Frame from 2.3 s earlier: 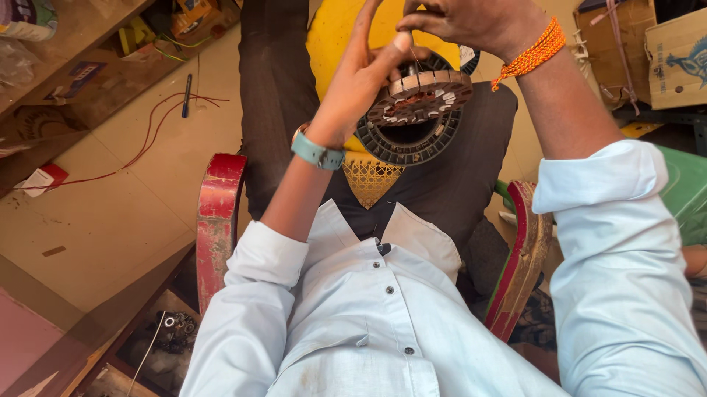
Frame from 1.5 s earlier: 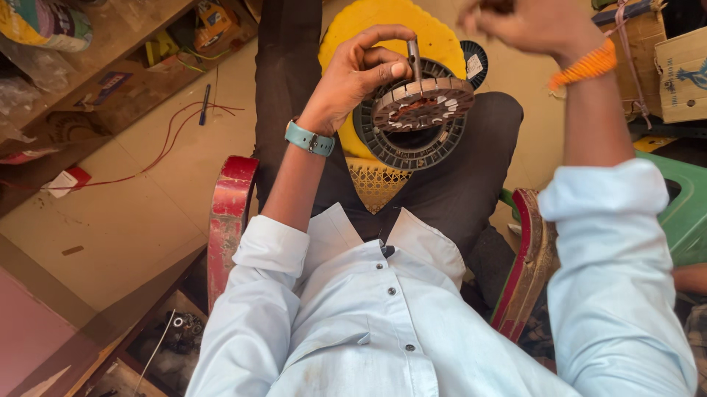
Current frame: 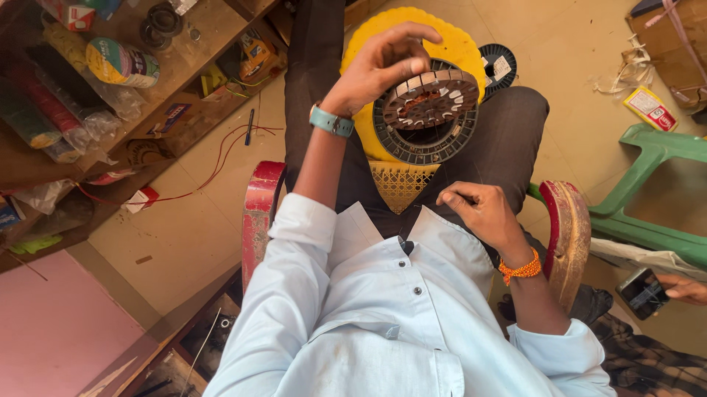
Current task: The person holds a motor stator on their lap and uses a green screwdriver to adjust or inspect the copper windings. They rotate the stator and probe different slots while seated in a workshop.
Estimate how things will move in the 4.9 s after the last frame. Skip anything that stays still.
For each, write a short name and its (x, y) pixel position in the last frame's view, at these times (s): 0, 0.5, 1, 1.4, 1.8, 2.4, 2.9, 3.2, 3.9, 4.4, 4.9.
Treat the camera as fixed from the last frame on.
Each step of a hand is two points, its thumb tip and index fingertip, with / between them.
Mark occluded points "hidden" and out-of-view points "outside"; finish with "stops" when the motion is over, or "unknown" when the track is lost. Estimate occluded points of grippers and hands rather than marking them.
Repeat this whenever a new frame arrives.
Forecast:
round motor stator with metal shaft: (430, 99) (435, 97) (434, 98) (437, 95) (440, 94) (438, 97) (429, 100) (430, 98) (438, 94) stops
left hand: (423, 65)/(435, 36) (443, 109)/(437, 67) (436, 111)/(428, 75) (439, 105)/(433, 70) (436, 103)/(429, 74) (431, 105)/(430, 78) (414, 111)/(423, 110) (419, 112)/(395, 70) (433, 100)/(421, 76) (437, 101)/(420, 74) (440, 100)/(421, 74)
right hand: (445, 194)/(444, 198) (454, 188)/(452, 185) (419, 213)/(415, 213) (445, 194)/(441, 197) (500, 142)/(501, 136) (442, 123)/(442, 122) (431, 123)/(433, 128) (436, 123)/(435, 128) (504, 121)/(478, 105) (500, 38)/(469, 33) (489, 6)/(459, 6)

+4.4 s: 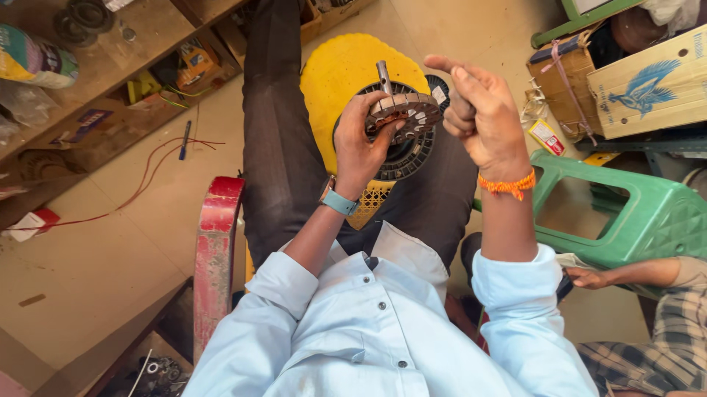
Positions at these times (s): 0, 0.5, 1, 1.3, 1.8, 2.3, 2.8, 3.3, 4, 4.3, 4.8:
left hand: (399, 123)/(385, 97) (402, 122)/(385, 98) (355, 82)/(338, 45) (394, 84)/(405, 58) (388, 96)/(399, 74) (389, 108)/(408, 75) (401, 124)/(394, 93) (404, 123)/(396, 93) (402, 125)/(400, 90) (402, 126)/(401, 89) (391, 117)/(342, 57)
right hand: (458, 71)/(430, 64) (449, 44)/(420, 41) (373, 63)/(356, 44) (410, 39)/(392, 27) (413, 168)/(405, 173) (402, 197)/(394, 201) (448, 179)/(448, 160) (418, 161)/(417, 156) (437, 71)/(438, 72) (398, 69)/(401, 64) (371, 68)/(377, 54)

